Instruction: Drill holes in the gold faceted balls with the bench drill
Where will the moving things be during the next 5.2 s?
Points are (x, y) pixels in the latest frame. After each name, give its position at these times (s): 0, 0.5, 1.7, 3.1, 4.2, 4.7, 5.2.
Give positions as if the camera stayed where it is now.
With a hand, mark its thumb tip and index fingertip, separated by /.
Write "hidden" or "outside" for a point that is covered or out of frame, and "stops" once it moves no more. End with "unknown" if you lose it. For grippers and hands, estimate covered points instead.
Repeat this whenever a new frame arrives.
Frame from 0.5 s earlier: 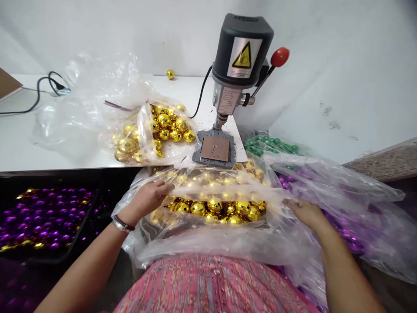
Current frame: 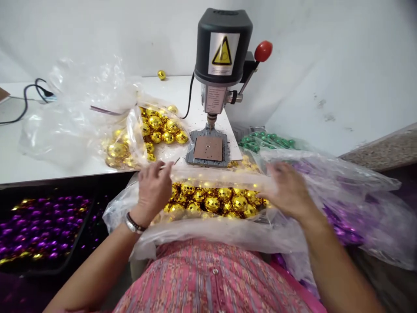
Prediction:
bench drill: (218, 87) (218, 87) (214, 92) (203, 85) stops
large clear plastic bag of gold balls: (210, 204) (208, 211) (208, 207) (208, 197) (208, 199) (205, 198) (204, 196)
left hand: (169, 177)/(174, 166) (173, 202)/(186, 200) (188, 164)/(187, 159) (172, 164)/(180, 157) (172, 175)/(175, 173) (156, 177)/(156, 177) (154, 174)/(155, 174)
right hand: (259, 190)/(265, 164) (254, 212)/(243, 211) (219, 146)/(221, 144) (250, 155)/(244, 151) (239, 156)/(240, 157) (235, 142)/(237, 144) (237, 133)/(234, 131)

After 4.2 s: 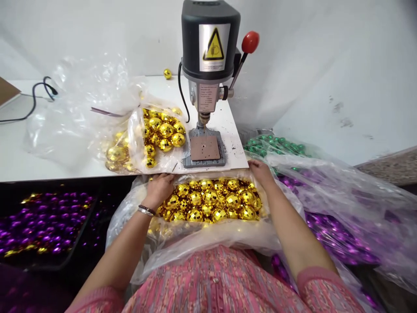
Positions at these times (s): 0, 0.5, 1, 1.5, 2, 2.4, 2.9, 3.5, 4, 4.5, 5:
gold faceted ball: hidden hidden hidden hidden hidden hidden hidden hidden hidden (175, 135) (201, 156)
left hand: (173, 180)/(176, 177) (155, 182)/(156, 180) (154, 179)/(155, 178) (198, 214)/(203, 198) (194, 207)/(201, 196) (215, 268)/(226, 269) (214, 273)/(224, 272) (199, 259)/(209, 247) (162, 138)/(169, 123) (174, 138)/(175, 125) (201, 162)/(205, 152)
right hand: (244, 162)/(246, 163) (240, 146)/(243, 149) (243, 138)/(239, 135) (235, 205)/(227, 190) (231, 198)/(230, 187) (205, 202)/(205, 185) (180, 233)/(170, 207) (236, 231)/(225, 212) (232, 222)/(226, 213) (241, 202)/(232, 198) (206, 161)/(204, 153)

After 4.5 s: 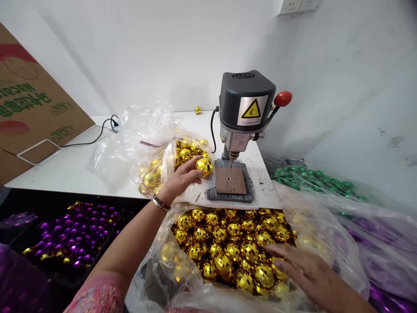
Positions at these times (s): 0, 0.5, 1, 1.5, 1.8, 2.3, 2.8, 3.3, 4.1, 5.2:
drill feed lever with red knob: (283, 99) (283, 99) (283, 99) (283, 99) (283, 99) (283, 99) (281, 100) (289, 131) (284, 157) (294, 123)
gold faceted ball: (204, 167) (228, 191) (223, 172) (227, 172) (229, 174) (230, 173) (231, 174) (230, 175) (231, 174) hidden
left hand: (203, 171)/(204, 157) (229, 198)/(231, 186) (229, 172)/(225, 174) (232, 176)/(228, 169) (232, 180)/(226, 165) (232, 179)/(226, 165) (233, 181)/(227, 166) (233, 180)/(231, 168) (234, 182)/(229, 167) (201, 169)/(199, 161)
right hand: (275, 257)/(262, 247) (233, 197)/(230, 186) (250, 199)/(244, 197) (261, 207)/(253, 204) (266, 205)/(259, 203) (362, 104)/(338, 112) (284, 85)/(278, 101) (284, 117)/(281, 127) (275, 148)/(275, 142) (293, 106)/(282, 116)

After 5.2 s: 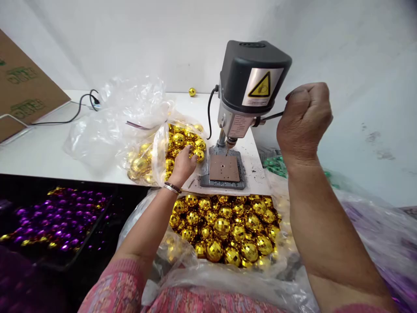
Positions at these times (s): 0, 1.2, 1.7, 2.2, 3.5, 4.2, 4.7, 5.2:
drill feed lever with red knob: (296, 109) (296, 110) (295, 112) (295, 115) (277, 149) (295, 117) (294, 118) (293, 105)
gold faceted ball: (192, 156) (218, 161) (224, 161) (224, 161) (225, 161) hidden hidden hidden
gold faceted ball: hidden hidden hidden hidden hidden (188, 155) (197, 155) (215, 156)
left hand: (195, 155)/(192, 147) (220, 168)/(219, 153) (224, 169)/(224, 152) (229, 165)/(225, 157) (228, 166)/(226, 158) (189, 155)/(185, 147) (200, 163)/(196, 149) (217, 158)/(216, 152)
right hand: (304, 86)/(288, 98) (299, 90)/(288, 106) (297, 91)/(288, 106) (298, 93)/(284, 106) (277, 139)/(267, 129) (300, 99)/(280, 94) (295, 101)/(277, 98) unknown

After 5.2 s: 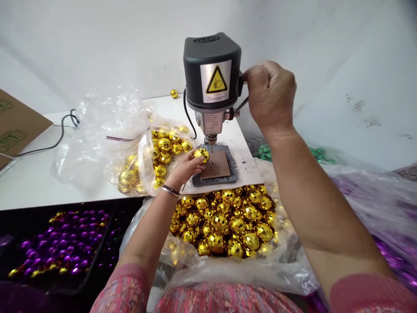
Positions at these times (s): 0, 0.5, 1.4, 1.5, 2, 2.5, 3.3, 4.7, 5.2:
drill feed lever with red knob: (258, 94) (256, 81) (255, 82) (255, 85) (263, 117) (256, 135) (264, 96) hidden hidden
gold faceted ball: (202, 156) (206, 160) (212, 159) (213, 159) (213, 159) (213, 159) (210, 162) hidden hidden
left hand: (203, 158)/(202, 151) (210, 167)/(208, 150) (217, 167)/(214, 154) (217, 166)/(215, 154) (217, 166)/(215, 153) (218, 167)/(215, 154) (215, 172)/(212, 158) (204, 156)/(203, 151) (213, 159)/(207, 153)

